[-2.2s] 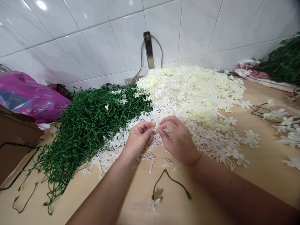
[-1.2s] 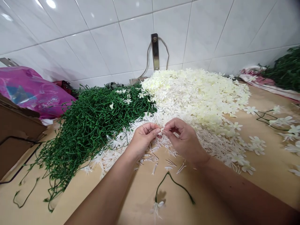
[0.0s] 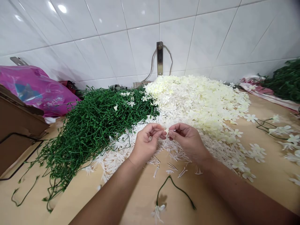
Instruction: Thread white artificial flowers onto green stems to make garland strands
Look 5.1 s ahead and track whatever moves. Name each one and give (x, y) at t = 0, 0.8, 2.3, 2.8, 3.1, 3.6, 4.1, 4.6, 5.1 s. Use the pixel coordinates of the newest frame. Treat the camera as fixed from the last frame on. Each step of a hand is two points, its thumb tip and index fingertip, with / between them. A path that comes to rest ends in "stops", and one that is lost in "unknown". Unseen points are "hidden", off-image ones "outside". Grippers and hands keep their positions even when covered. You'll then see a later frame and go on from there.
forked green stem with a white flower: (170, 176) (170, 176) (170, 176) (170, 176) (170, 176) (170, 176) (191, 200) (172, 199) (165, 151)
small white artificial flower: (167, 132) (164, 134) (164, 133) (166, 136) (165, 135) (165, 135) (187, 120) (186, 121) (170, 132)
left hand: (162, 132)/(164, 131) (162, 134)/(162, 136) (161, 132)/(161, 135) (167, 133)/(164, 138) (166, 134)/(165, 137) (166, 134)/(164, 138) (197, 219)/(196, 209) (183, 171)/(186, 174) (167, 139)/(167, 129)
right hand: (168, 133)/(170, 132) (165, 136)/(166, 133) (164, 140)/(161, 131) (168, 135)/(168, 136) (165, 145)/(164, 133) (166, 137)/(168, 136) (187, 117)/(190, 118) (186, 119)/(190, 120) (172, 134)/(172, 134)

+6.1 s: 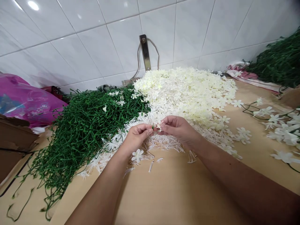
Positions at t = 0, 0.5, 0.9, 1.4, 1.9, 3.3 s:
forked green stem with a white flower: (145, 145) (146, 147) (145, 147) (146, 151) (148, 153) (144, 154)
small white artificial flower: (158, 126) (157, 128) (155, 131) (157, 133) (160, 134) (160, 130)
left hand: (156, 130)/(153, 133) (158, 133)/(157, 136) (157, 132)/(155, 136) (158, 134)/(157, 137) (160, 135)/(159, 138) (161, 132)/(160, 140)
right hand: (159, 126)/(162, 127) (157, 130)/(161, 131) (157, 131)/(160, 133) (158, 135)/(163, 134) (160, 136)/(164, 134) (161, 132)/(164, 131)

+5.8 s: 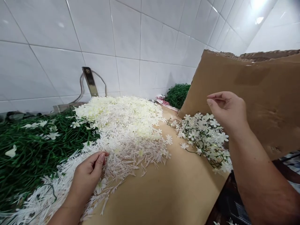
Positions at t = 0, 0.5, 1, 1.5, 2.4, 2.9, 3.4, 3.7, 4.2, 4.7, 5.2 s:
thin white plastic stamen: hidden hidden hidden (149, 142) (146, 156) (142, 159) (143, 158) (143, 160) (143, 160) (124, 165) (125, 164)
left hand: (105, 156)/(107, 155) (100, 156)/(105, 156) (111, 152)/(114, 153) (111, 156)/(113, 152) (118, 153)/(118, 153) (117, 157)/(117, 154) (112, 153)/(112, 154) (99, 162)/(103, 155) (115, 161)/(119, 158) (120, 164)/(119, 160) (120, 167)/(122, 160)
right hand: (210, 102)/(208, 99) (145, 151)/(144, 148) (146, 135)/(142, 135) (151, 143)/(150, 143) (149, 156)/(147, 158) (143, 162)/(141, 161) (142, 160)/(141, 160) (143, 160)/(142, 160) (142, 162)/(141, 160) (123, 169)/(121, 168) (129, 166)/(129, 163)

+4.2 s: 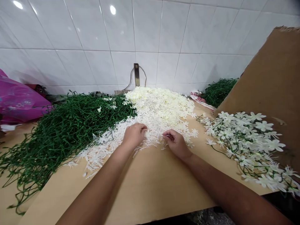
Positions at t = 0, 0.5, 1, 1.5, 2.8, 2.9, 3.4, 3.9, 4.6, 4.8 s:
thin white plastic stamen: (165, 136) (151, 132) (151, 133) (149, 134) hidden hidden hidden hidden hidden hidden
left hand: (145, 130)/(147, 130) (148, 132)/(148, 130) (148, 135)/(149, 132) (145, 135)/(147, 132) (147, 136)/(150, 133) (148, 136)/(150, 133) (148, 137)/(153, 132) (150, 134)/(150, 134) (148, 136)/(150, 135) (144, 134)/(147, 133)
right hand: (164, 137)/(164, 136) (150, 134)/(149, 134) (154, 135)/(154, 134) (152, 137)/(151, 135) (155, 137)/(154, 135) (155, 137)/(154, 135) (154, 136)/(154, 135) (152, 133)/(155, 132) (150, 134)/(152, 135) (150, 134)/(153, 136)

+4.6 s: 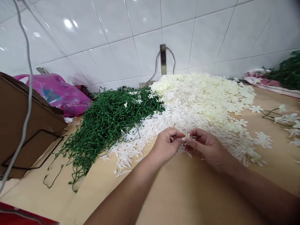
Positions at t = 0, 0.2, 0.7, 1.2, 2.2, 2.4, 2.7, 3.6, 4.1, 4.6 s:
small white artificial flower: (187, 137) (185, 135) (188, 143) (188, 141) (185, 142) (182, 143) (181, 146) (186, 143) (182, 145) (180, 146)
thin green stem: hidden hidden hidden (152, 107) (172, 162) (171, 161) (170, 162) (174, 164) stops
left hand: (183, 139)/(185, 139) (177, 136)/(180, 135) (131, 126)/(133, 127) (147, 102)/(150, 105) (183, 142)/(180, 147) (181, 141)/(179, 146) (180, 144)/(179, 148) (182, 141)/(181, 148) (182, 144)/(179, 149) (181, 147)/(179, 151)
right hand: (187, 138)/(189, 139) (187, 139)/(190, 141) (186, 145)/(191, 145) (189, 142)/(192, 141) (187, 142)/(190, 144) (185, 145)/(189, 145) (183, 147)/(187, 149) (186, 144)/(189, 146) (183, 145)/(187, 147) (182, 148)/(186, 150)

